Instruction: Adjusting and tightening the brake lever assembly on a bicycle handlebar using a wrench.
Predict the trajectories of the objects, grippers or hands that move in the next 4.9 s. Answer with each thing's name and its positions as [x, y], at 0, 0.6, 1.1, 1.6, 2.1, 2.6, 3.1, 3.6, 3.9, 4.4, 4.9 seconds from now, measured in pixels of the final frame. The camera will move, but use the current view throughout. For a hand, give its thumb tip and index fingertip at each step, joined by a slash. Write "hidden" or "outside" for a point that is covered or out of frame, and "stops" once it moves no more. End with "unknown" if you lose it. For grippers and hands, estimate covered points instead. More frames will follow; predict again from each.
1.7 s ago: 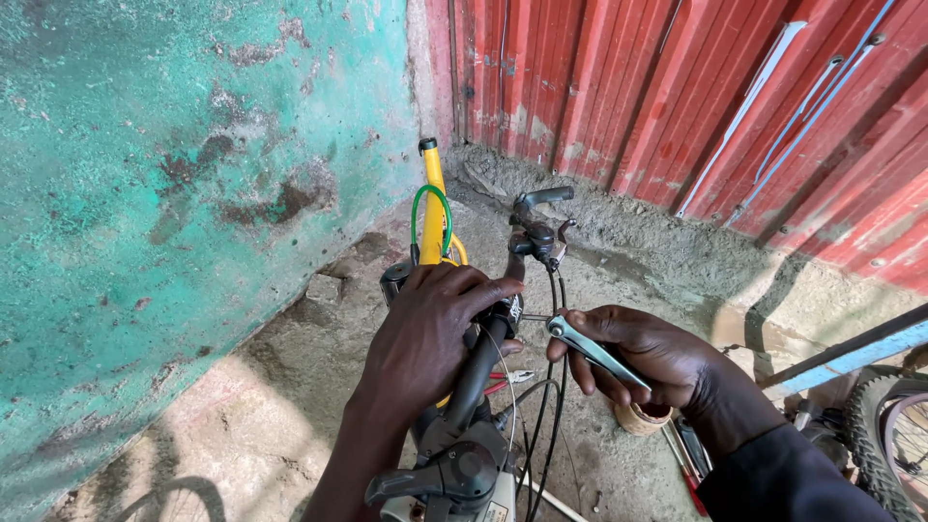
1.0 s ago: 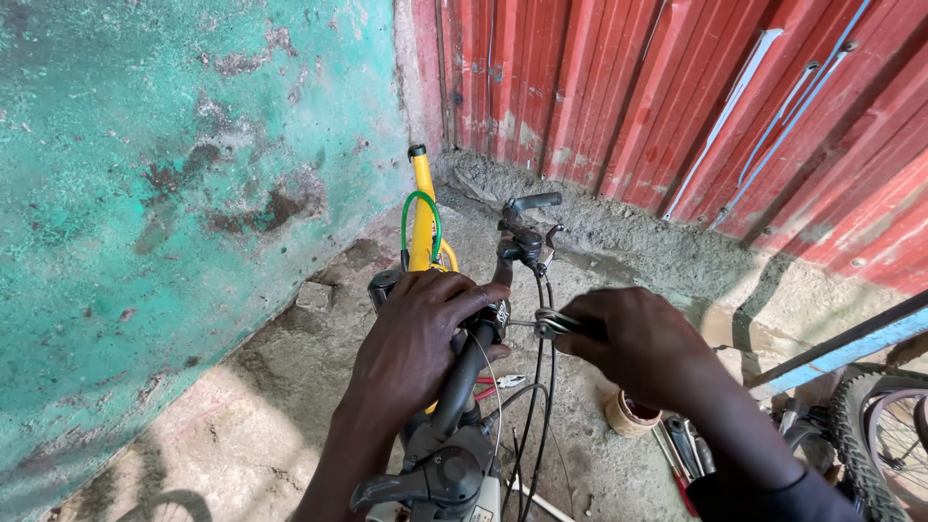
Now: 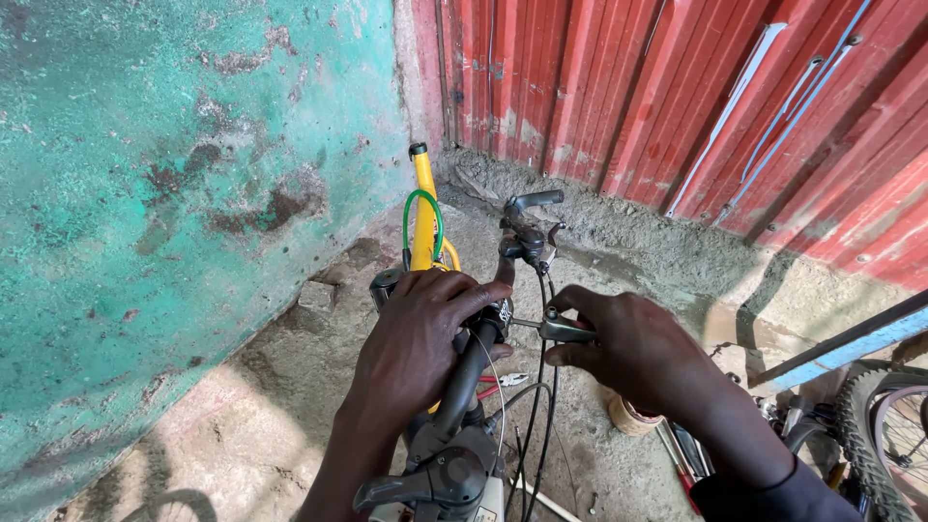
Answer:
silver folding hex key multi-tool: [571, 332] [565, 330] [561, 333] [588, 368] [570, 342] [565, 340] [551, 324] [550, 333] [548, 338] [570, 336] [563, 337]
right hand: [549, 353]/[558, 320] [550, 353]/[567, 323] [558, 350]/[567, 316] [568, 319]/[532, 353] [555, 353]/[545, 332] [540, 348]/[529, 342] [525, 322]/[523, 336] [532, 351]/[540, 320] [534, 344]/[532, 306] [558, 354]/[573, 331] [544, 355]/[559, 338]

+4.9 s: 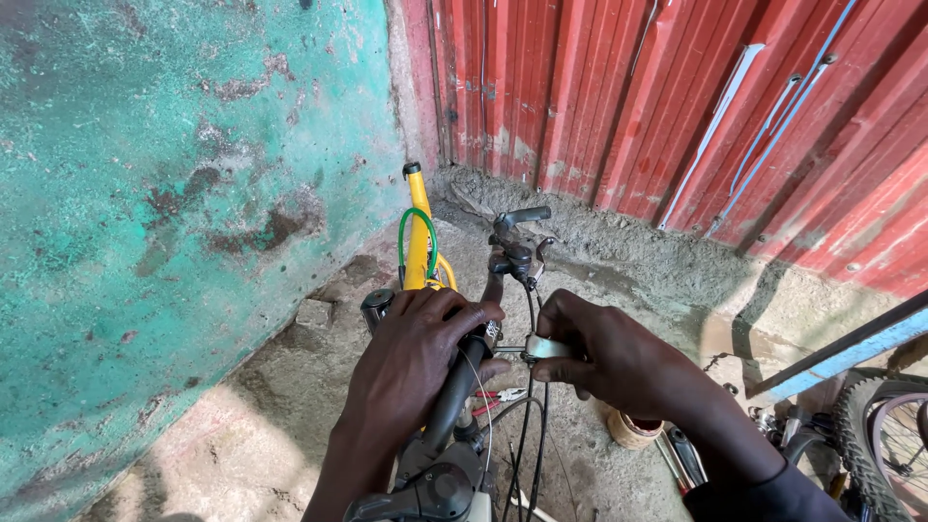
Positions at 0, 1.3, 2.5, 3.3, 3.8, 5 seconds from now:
silver folding hex key multi-tool: [550, 348] [568, 368] [555, 380] [567, 396] [560, 396] [525, 323]
left hand: [504, 366]/[499, 318] [495, 357]/[503, 314] [487, 360]/[494, 311] [492, 362]/[492, 305] [489, 365]/[492, 311] [478, 350]/[493, 309]
right hand: [532, 367]/[547, 350] [533, 327]/[522, 337] [514, 314]/[512, 323] [508, 308]/[511, 342] [501, 312]/[511, 342] [515, 329]/[514, 295]

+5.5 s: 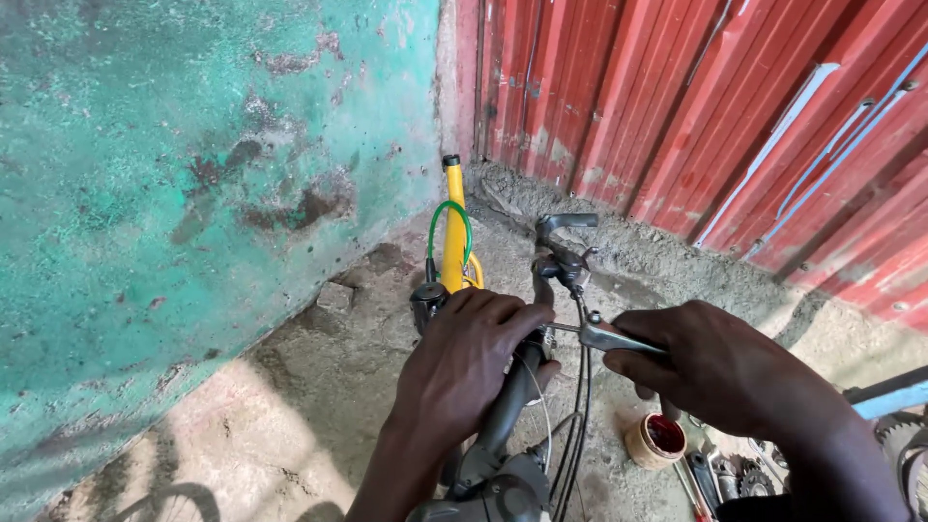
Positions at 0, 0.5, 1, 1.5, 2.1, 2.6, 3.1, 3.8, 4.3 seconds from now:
silver folding hex key multi-tool: [621, 339] [604, 326] [617, 347] [615, 330] [607, 332] [615, 332] [598, 332] [622, 322] [594, 337]
right hand: [606, 360]/[616, 356] [600, 339]/[616, 333] [610, 321]/[607, 375] [609, 347]/[627, 341] [590, 343]/[622, 327] [603, 349]/[607, 333] [577, 345]/[600, 313] [585, 341]/[588, 311] [544, 324]/[549, 333]

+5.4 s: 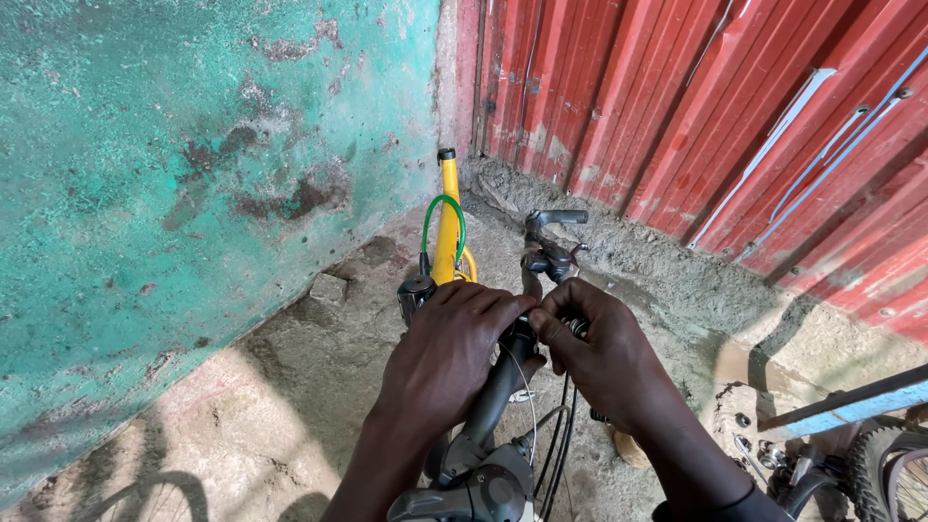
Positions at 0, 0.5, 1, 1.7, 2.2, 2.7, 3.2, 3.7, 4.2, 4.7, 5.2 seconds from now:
silver folding hex key multi-tool: [583, 336] [582, 334] [598, 381] [606, 426] [612, 429] [589, 417] [592, 418] [589, 421] [589, 424] [606, 429] [589, 420]
left hand: [540, 361]/[536, 303] [541, 361]/[539, 301] [541, 367]/[538, 304] [534, 368]/[539, 305] [534, 369]/[543, 304] [521, 365]/[540, 316] [534, 367]/[543, 317] stops
right hand: [531, 318]/[543, 330] [536, 322]/[544, 322] [574, 321]/[566, 310] [539, 338]/[551, 359] [544, 332]/[554, 356] [537, 332]/[553, 359] [541, 345]/[547, 351] [538, 334]/[549, 358] [541, 328]/[552, 362] [544, 326]/[555, 361] [541, 343]/[549, 349]

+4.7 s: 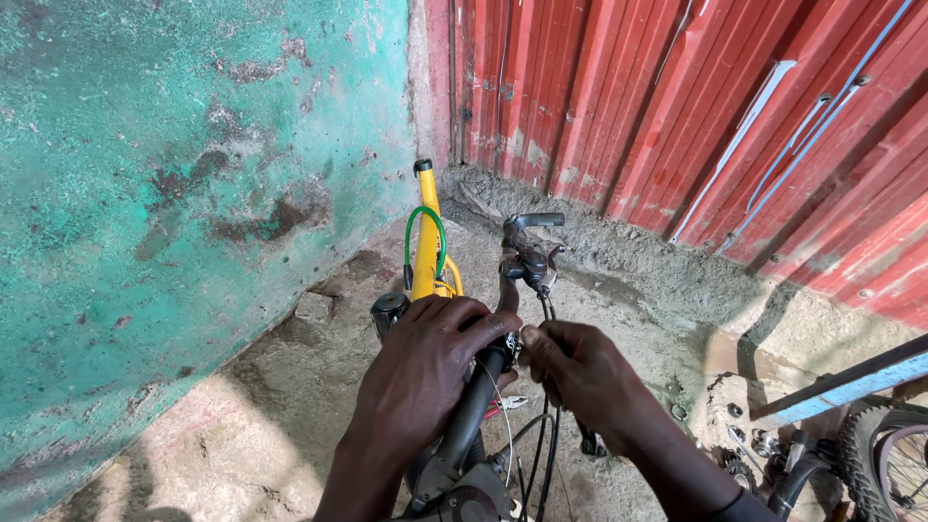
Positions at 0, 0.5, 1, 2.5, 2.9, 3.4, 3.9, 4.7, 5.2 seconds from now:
silver folding hex key multi-tool: [587, 434] [571, 426] [568, 423] [572, 404] [576, 415] [573, 418] [594, 388] [555, 383] [644, 371]
left hand: [511, 379]/[517, 326] [511, 376]/[517, 325] [509, 375]/[517, 323] [474, 376]/[520, 326] [462, 365]/[520, 331] [511, 340]/[521, 329] [507, 329]/[516, 332] stops
right hand: [520, 333]/[533, 368] [519, 351]/[527, 357] [520, 356]/[524, 351] [526, 336]/[529, 355] [523, 339]/[530, 358] [518, 325]/[534, 361] [557, 330]/[542, 325] [515, 325]/[519, 318] [664, 250]/[652, 275]

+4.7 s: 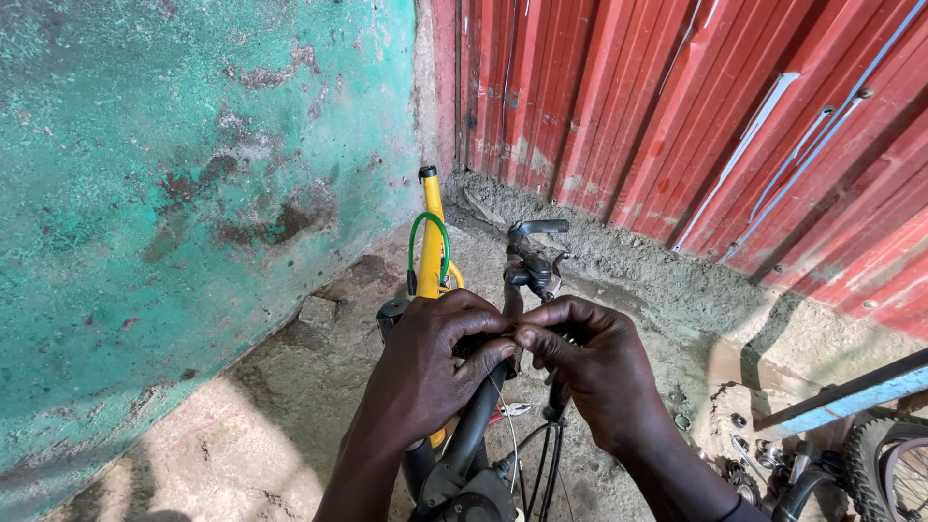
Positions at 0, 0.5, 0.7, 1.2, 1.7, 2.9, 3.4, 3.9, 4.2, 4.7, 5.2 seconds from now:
silver folding hex key multi-tool: [558, 393] [647, 383] [640, 360] [575, 391] [600, 443] [577, 373] [572, 365] [580, 384] [582, 380] [574, 378] [559, 368]
right hand: [519, 334]/[522, 328] [667, 262]/[656, 287] [666, 254]/[626, 278] [546, 352]/[557, 388] [526, 353]/[540, 394] [556, 388]/[598, 400] [558, 382]/[570, 355] [562, 362]/[601, 429] [557, 400]/[584, 382] [592, 402]/[560, 387] [552, 372]/[573, 387]

